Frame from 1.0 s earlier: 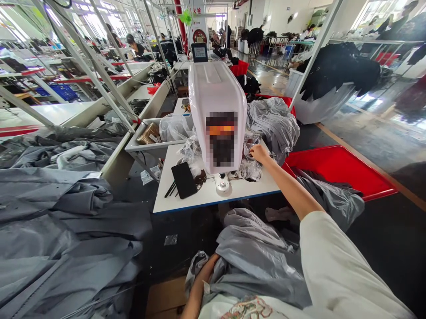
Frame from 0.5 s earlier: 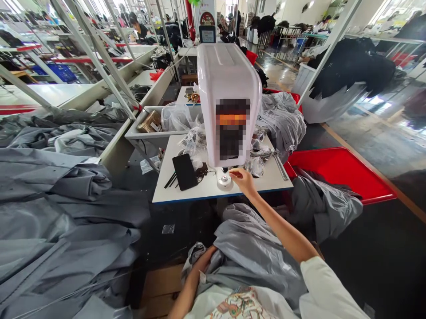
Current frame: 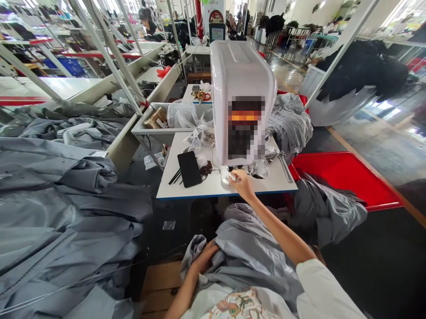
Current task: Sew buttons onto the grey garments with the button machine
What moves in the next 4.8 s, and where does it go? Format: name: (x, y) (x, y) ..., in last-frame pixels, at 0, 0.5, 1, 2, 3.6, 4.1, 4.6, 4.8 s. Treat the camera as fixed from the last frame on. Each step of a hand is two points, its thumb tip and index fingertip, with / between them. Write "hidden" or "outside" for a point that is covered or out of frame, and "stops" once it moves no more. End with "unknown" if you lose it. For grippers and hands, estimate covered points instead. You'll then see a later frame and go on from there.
light grey garment: (248, 250) (239, 253) (237, 243) (235, 226) (245, 233) stops
left hand: (223, 243)/(225, 241) (221, 210)/(217, 215) (224, 192)/(217, 201) (226, 172)/(223, 175) (230, 180)/(230, 175) stops
right hand: (231, 178)/(230, 174) (227, 221)/(225, 222) (235, 192)/(237, 195) (233, 172)/(235, 177) (270, 166)/(267, 164) (263, 170)/(261, 173) (264, 164)/(262, 165) (244, 174)/(243, 176)

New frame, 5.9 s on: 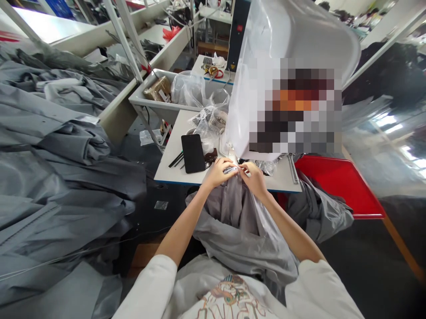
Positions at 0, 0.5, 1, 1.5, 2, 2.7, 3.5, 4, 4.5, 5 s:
right hand: (240, 170)/(237, 169) (236, 168)/(236, 170) (260, 161)/(258, 162) (257, 164)/(255, 164) (260, 164)/(257, 164) (259, 163)/(257, 164) (260, 163)/(258, 165) (247, 169)/(242, 169) (239, 170)/(235, 169) (241, 174)/(235, 169)

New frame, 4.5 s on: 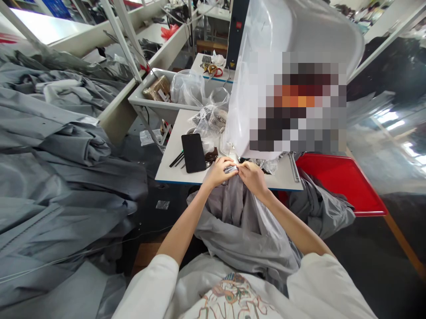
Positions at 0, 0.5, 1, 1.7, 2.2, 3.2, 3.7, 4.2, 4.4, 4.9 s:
light grey garment: (240, 226) (240, 225) (239, 225) (239, 230) (237, 231) (237, 233) (239, 227) (245, 241) (259, 251) (256, 251)
left hand: (236, 172)/(236, 167) (236, 171)/(236, 166) (236, 171)/(237, 166) (237, 173)/(236, 167) (237, 173)/(236, 167) (237, 173)/(236, 166) (230, 167)/(226, 171) unknown
right hand: (239, 169)/(236, 168) (242, 173)/(235, 168) (238, 166)/(238, 168) (241, 165)/(245, 173) (242, 167)/(244, 172) (242, 167)/(244, 173) (253, 169)/(249, 173) (244, 183)/(241, 186) (239, 209)/(235, 213) (258, 159)/(258, 159)

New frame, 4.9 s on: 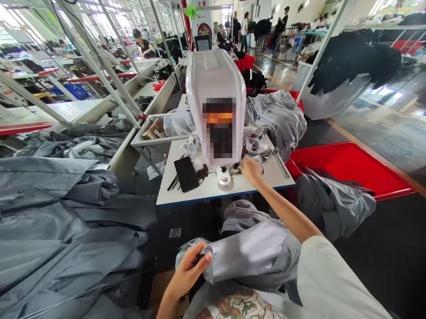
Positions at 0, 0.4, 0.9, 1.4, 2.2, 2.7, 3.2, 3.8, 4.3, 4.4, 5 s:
light grey garment: (250, 250) (253, 252) (250, 245) (240, 236) (239, 236) (238, 233) stops
left hand: (210, 254)/(207, 261) (213, 253)/(210, 259) (209, 234)/(205, 242) (212, 185)/(210, 190) stops
right hand: (243, 165)/(244, 164) (241, 157)/(241, 160) (258, 151)/(255, 150) (259, 146)/(254, 145) (257, 146)/(255, 145) (230, 176)/(230, 177) (225, 176)/(225, 177) (224, 176)/(226, 178) (223, 177)/(227, 179) (223, 177)/(228, 179) (223, 176)/(224, 177)

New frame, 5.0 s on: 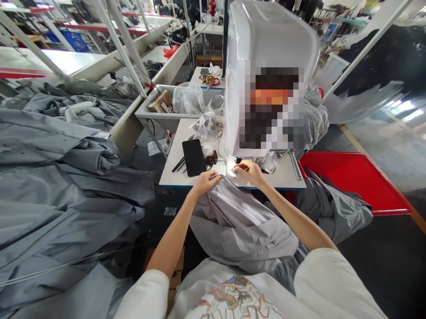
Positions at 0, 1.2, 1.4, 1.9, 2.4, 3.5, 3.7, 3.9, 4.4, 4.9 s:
left hand: (221, 176)/(218, 181) (229, 164)/(228, 170) (230, 165)/(228, 168) (230, 168)/(235, 168) (236, 171)/(235, 169) stops
right hand: (235, 168)/(235, 169) (239, 164)/(241, 168) (239, 165)/(240, 168) (241, 168)/(241, 167) (270, 165)/(266, 165) (278, 161)/(276, 161) (282, 161)/(280, 160) (275, 163)/(271, 162) (237, 166)/(236, 168) (238, 172)/(232, 170)

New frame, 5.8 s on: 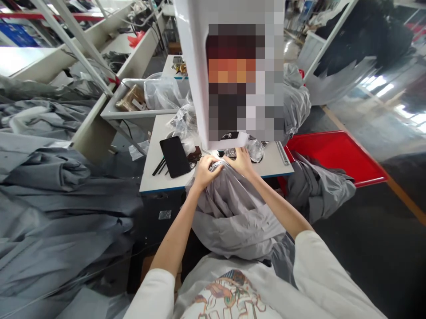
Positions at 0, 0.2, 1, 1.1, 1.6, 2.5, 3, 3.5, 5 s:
light grey garment: (236, 213) (238, 213) (237, 217) (236, 216) (234, 216) (233, 216) (233, 217) (231, 217) (234, 223)
right hand: (229, 156)/(232, 145) (234, 150)/(232, 148) (238, 148)/(234, 147) (238, 147)/(234, 147) (237, 148)/(234, 148) (229, 159)/(227, 161) (225, 162)/(223, 165) (222, 160)/(223, 162) (226, 160)/(230, 163)

